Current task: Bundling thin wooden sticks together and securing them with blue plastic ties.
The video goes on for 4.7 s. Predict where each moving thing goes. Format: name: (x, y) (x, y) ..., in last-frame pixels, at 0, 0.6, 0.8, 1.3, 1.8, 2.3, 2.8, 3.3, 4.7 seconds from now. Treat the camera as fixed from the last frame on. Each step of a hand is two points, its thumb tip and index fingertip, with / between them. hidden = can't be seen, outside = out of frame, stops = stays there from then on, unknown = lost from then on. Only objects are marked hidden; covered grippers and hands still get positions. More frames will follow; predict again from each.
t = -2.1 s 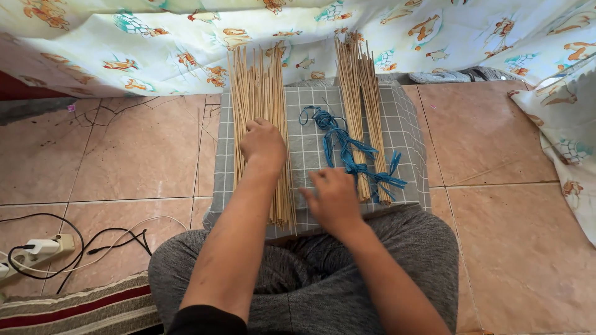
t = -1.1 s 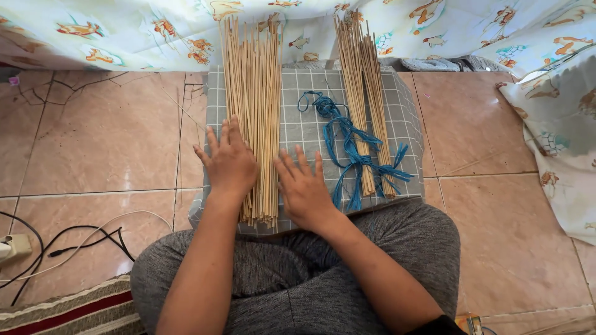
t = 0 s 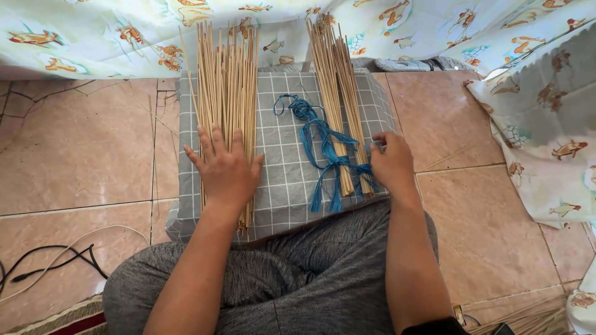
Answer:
pile of loose wooden sticks: (226, 121) (205, 129) stops
bundle of thin wooden sticks: (353, 114) (354, 119) (368, 112) (375, 95) (316, 93) (306, 93) (297, 101) (232, 107) (179, 118)
blue plastic tie: (367, 167) (371, 154) (389, 158) (416, 168) (389, 185) (381, 184) (371, 188) (338, 206) (264, 206)
left hand: (257, 159)/(237, 132) (258, 157)/(228, 132) (258, 161)/(233, 132) (273, 162)/(252, 134) (194, 146)/(173, 131) (196, 148)/(192, 138) (201, 142)/(192, 132) (275, 158)/(270, 151) (245, 142)/(241, 130)
right hand: (372, 148)/(375, 141) (364, 156)/(376, 132) (377, 156)/(393, 132) (394, 175)/(422, 133) (374, 193)/(399, 136) (364, 190)/(391, 136) (352, 192)/(375, 139) (320, 207)/(330, 154) (284, 207)/(283, 206)

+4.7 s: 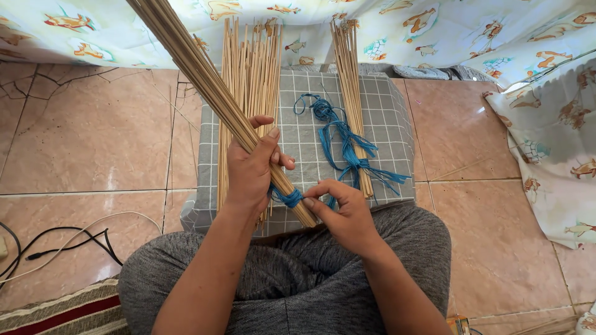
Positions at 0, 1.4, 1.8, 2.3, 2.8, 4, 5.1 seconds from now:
bundle of thin wooden sticks: (222, 102) (224, 113) (236, 115) (243, 118) (195, 112) (166, 116) (210, 115)
blue plastic tie: (291, 197) (292, 198) (290, 203) (294, 203) (293, 193) (308, 224) (340, 156)
left hand: (273, 133)/(269, 121) (269, 132)/(264, 127) (275, 134)/(270, 129) (267, 133)/(271, 125) (238, 127)/(249, 109) (210, 122)/(211, 113) (209, 133)/(198, 143)
right hand: (305, 201)/(304, 199) (305, 199)/(303, 195) (298, 203)/(297, 199) (318, 203)/(318, 202) (346, 168)/(338, 155) (285, 227)/(284, 191) (339, 177)/(350, 159)

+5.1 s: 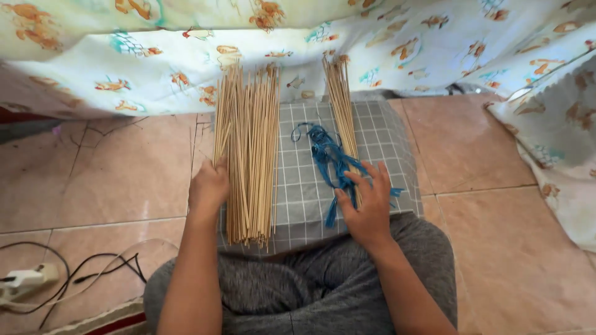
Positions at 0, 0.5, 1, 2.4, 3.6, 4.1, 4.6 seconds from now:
bundle of thin wooden sticks: (223, 140) (237, 136) (241, 139) (235, 144) hidden hidden hidden
bundle of thin wooden sticks: (346, 128) (346, 128) (346, 128) (346, 128) (346, 128) (355, 130) (388, 139)
blue plastic tie: (343, 171) (334, 153) (334, 153) (334, 153) (334, 153) hidden hidden
blue plastic tie: (346, 189) (346, 189) (346, 189) (346, 189) (346, 189) (355, 181) (387, 197)
tangle of blue plastic string: (323, 146) (323, 146) (323, 146) (323, 146) (323, 146) (323, 146) (340, 151)
left hand: (222, 155)/(214, 165) (235, 138)/(223, 146) (246, 140)/(225, 142) (243, 140)/(228, 128) (243, 132)/(218, 129) (246, 132)/(223, 130) (241, 132)/(219, 128)
right hand: (335, 189)/(344, 172) (341, 188)/(354, 164) (339, 190)/(355, 162) (363, 175)/(371, 161) (402, 160)/(399, 154) (361, 175)/(374, 152) (391, 191)/(416, 150)

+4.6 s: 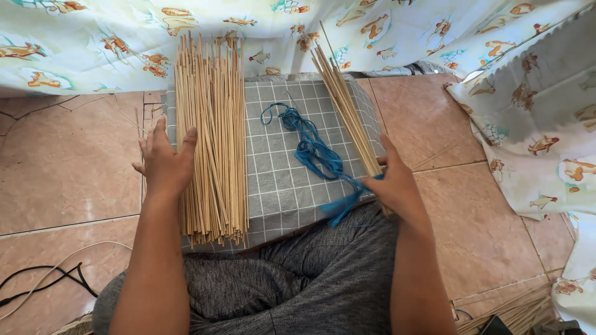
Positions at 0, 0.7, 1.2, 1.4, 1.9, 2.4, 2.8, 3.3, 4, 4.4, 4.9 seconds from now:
bundle of thin wooden sticks: (354, 126) (357, 87) (153, 86) (89, 128) (135, 128) (163, 140) (176, 139) (185, 138) stops
blue plastic tie: (361, 188) (407, 196) (292, 188) (232, 182) (216, 221) (203, 230) (209, 233) (216, 233) (219, 230) stops
left hand: (192, 126)/(162, 121) (252, 150)/(249, 141) (243, 131)/(244, 119) (123, 138)/(154, 109) (131, 155)/(174, 115) (197, 137)/(196, 114) (213, 140)/(206, 114) (221, 142)/(217, 122) (222, 141)/(217, 122) (221, 141)/(215, 122) (217, 141)/(212, 124)
right hand: (361, 179)/(381, 136) (392, 178)/(399, 140) (334, 195)/(388, 147) (346, 194)/(375, 165) (248, 235)/(242, 194) (258, 222)/(255, 188) (261, 220)/(255, 215) (262, 219)/(260, 221) (267, 217)/(266, 217) (264, 220)/(260, 208) (263, 217)/(261, 217)

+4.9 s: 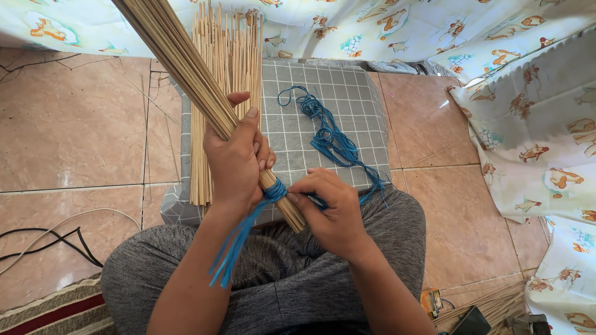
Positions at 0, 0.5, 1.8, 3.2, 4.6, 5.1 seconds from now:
bundle of thin wooden sticks: (216, 108) (218, 109) (238, 114) (234, 106) (289, 113) (291, 110)
blue plastic tie: (275, 192) (266, 192) (278, 211) (272, 236) (394, 118) (429, 120)
left hand: (252, 112)/(248, 94) (251, 112)/(248, 97) (260, 108)/(269, 92) (268, 108)/(278, 116) (300, 124)/(300, 137) (303, 118)/(279, 109)
right hand: (289, 191)/(288, 191) (287, 194)/(285, 188) (353, 222)/(313, 197) (276, 194)/(278, 147) (300, 136)/(307, 105) (320, 125)/(332, 109)

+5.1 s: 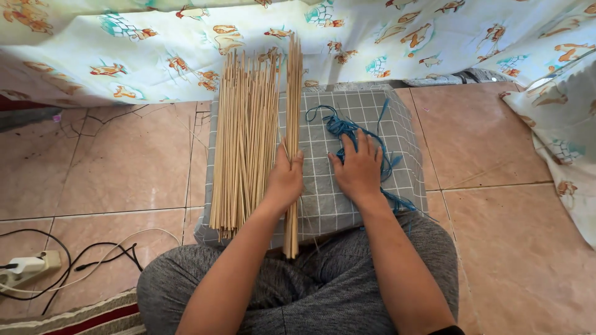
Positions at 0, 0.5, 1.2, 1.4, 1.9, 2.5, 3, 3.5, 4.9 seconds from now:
bundle of thin wooden sticks: (292, 144) (290, 143) (277, 144) (276, 145) (321, 151) (293, 157) (279, 141) stops
blue plastic tie: (384, 158) (373, 175) stops
single thin wooden stick: hidden hidden (320, 162) (439, 139) (317, 205) hidden hidden hidden hidden
left hand: (301, 152)/(285, 143) (298, 142)/(279, 134) (293, 141)/(281, 151) (290, 141)/(283, 157) (339, 177)/(324, 163) (310, 165)/(289, 157) (286, 155)/(269, 126) (280, 152)/(270, 134) (308, 179)/(300, 195)
right hand: (330, 155)/(344, 137) (307, 203)/(304, 181) (383, 175)/(377, 168) (429, 147)/(423, 140) (360, 149)/(355, 146) (344, 153)/(343, 143) (342, 156)/(341, 145) (340, 157)/(338, 146) (353, 150)/(354, 147)

